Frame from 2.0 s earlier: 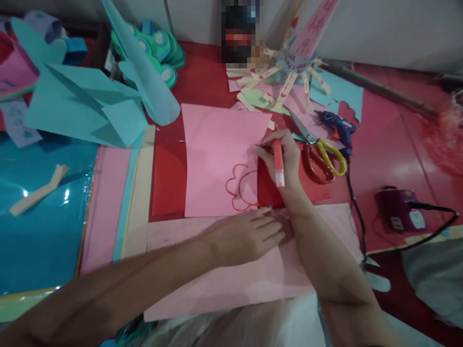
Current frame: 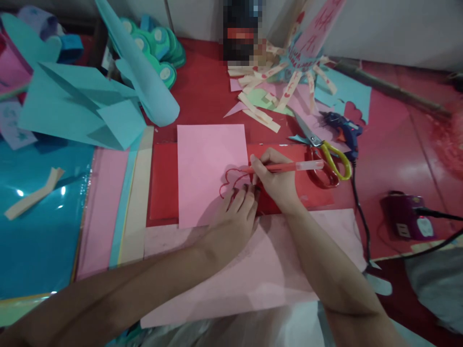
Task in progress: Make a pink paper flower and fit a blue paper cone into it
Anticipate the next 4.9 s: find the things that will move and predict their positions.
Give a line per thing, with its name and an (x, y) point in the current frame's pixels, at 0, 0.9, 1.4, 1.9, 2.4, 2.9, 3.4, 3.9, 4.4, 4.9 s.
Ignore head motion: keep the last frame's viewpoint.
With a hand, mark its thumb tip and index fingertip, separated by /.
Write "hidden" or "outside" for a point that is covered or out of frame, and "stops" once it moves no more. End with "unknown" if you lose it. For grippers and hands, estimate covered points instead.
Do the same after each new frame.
right hand: (252, 157)/(264, 172) (252, 155)/(263, 170) (252, 154)/(262, 170) (252, 156)/(263, 170) (253, 154)/(263, 169) (254, 152)/(265, 169) (253, 153)/(264, 168) (257, 151)/(265, 168) (260, 150)/(267, 167) (263, 151)/(271, 168)

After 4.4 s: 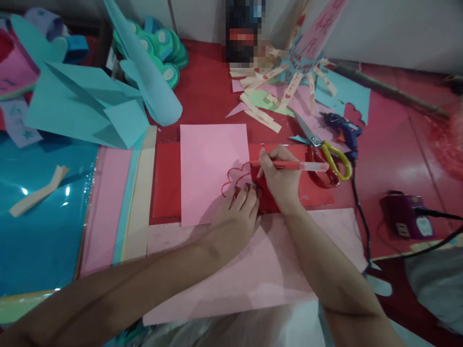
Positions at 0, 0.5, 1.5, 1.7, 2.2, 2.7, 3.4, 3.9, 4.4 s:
pink paper sheet with flower drawing: (216, 173) (216, 173) (216, 173) (216, 173) (216, 173) (213, 174) (216, 165) (219, 163) (227, 159)
red marker pen: (290, 166) (291, 166) (277, 158) (266, 152) (281, 125) (279, 113) (279, 113) (279, 113) hidden
left hand: (259, 214)/(256, 192) (259, 214)/(257, 191) (279, 249)/(289, 242) (282, 249)/(291, 241) (284, 248)/(289, 242) (267, 212)/(271, 194) (260, 202)/(266, 180) (250, 199)/(267, 181) (240, 190)/(252, 169)
right hand: (261, 149)/(269, 166) (264, 151)/(272, 167) (282, 142)/(283, 133) (284, 147)/(285, 130) (278, 141)/(274, 126) (318, 147)/(318, 137) (319, 152)/(320, 144) (316, 162)/(333, 138) unknown

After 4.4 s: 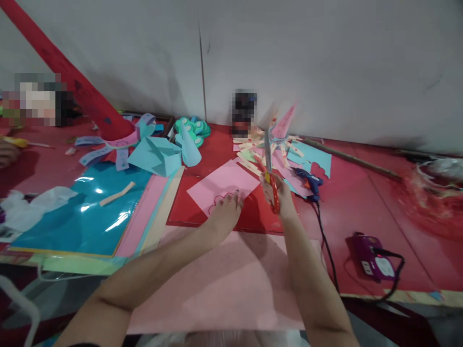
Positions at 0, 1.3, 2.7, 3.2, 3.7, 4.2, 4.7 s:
pink paper sheet with flower drawing: (224, 189) (252, 172) (247, 165) (247, 164) (246, 161) (235, 113) (252, 106)
scissors with red and yellow handles: hidden (297, 183) (297, 183) (296, 183) (300, 181) (260, 183) (255, 184)
left hand: (231, 210)/(242, 198) (237, 192)/(242, 177) (234, 180)/(227, 189) (236, 181)/(232, 188) (233, 178)/(231, 186) (226, 138)/(224, 143) (241, 139)/(239, 149)

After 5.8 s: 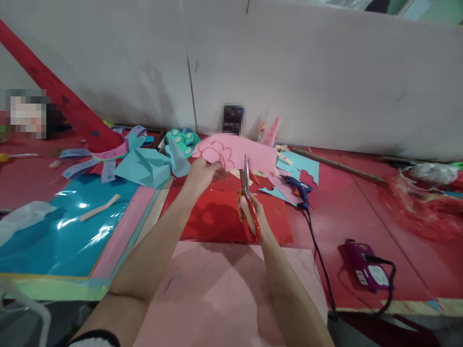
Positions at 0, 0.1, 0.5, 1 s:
pink paper sheet with flower drawing: (235, 153) (233, 153) (227, 153) (228, 164)
left hand: (220, 165)/(225, 171) (217, 164)/(222, 172) (212, 166)/(215, 166) (218, 177)/(216, 178)

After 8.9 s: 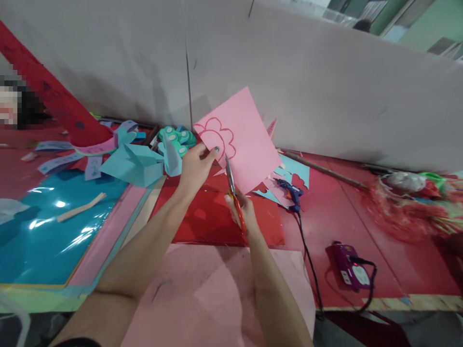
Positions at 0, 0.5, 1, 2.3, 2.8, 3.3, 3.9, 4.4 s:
pink paper sheet with flower drawing: (239, 141) (237, 130) (238, 135) (243, 137) (243, 137) (235, 137) (230, 136) (236, 145)
scissors with red and yellow handles: (234, 193) (237, 190) (241, 188) hidden hidden (244, 188) stops
left hand: (217, 149)/(217, 155) (222, 151)/(221, 156) (231, 160)/(230, 165) (231, 161)/(229, 175) (230, 161)/(229, 176) (234, 163)/(232, 177) (236, 165)/(235, 179) (239, 169)/(238, 182)
right hand: (225, 197)/(226, 198) (233, 195)/(227, 191) (236, 193)/(229, 189) unknown

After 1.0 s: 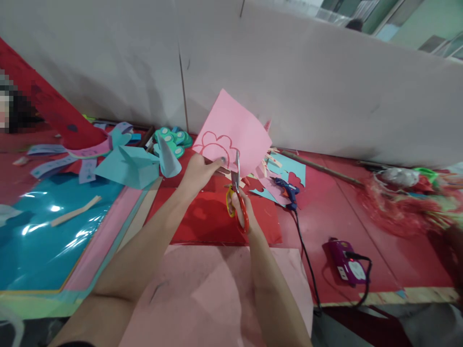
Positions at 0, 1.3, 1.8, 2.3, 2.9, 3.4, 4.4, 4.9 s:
pink paper sheet with flower drawing: (232, 135) (238, 137) (237, 137) (229, 137) (224, 136) (231, 145) (226, 149) (225, 149)
left hand: (226, 160)/(225, 166) (226, 161)/(224, 175) (225, 161)/(224, 176) (229, 163)/(228, 177) (231, 165)/(231, 179) (235, 169)/(234, 182) (239, 175)/(240, 183) (238, 175)/(237, 182)

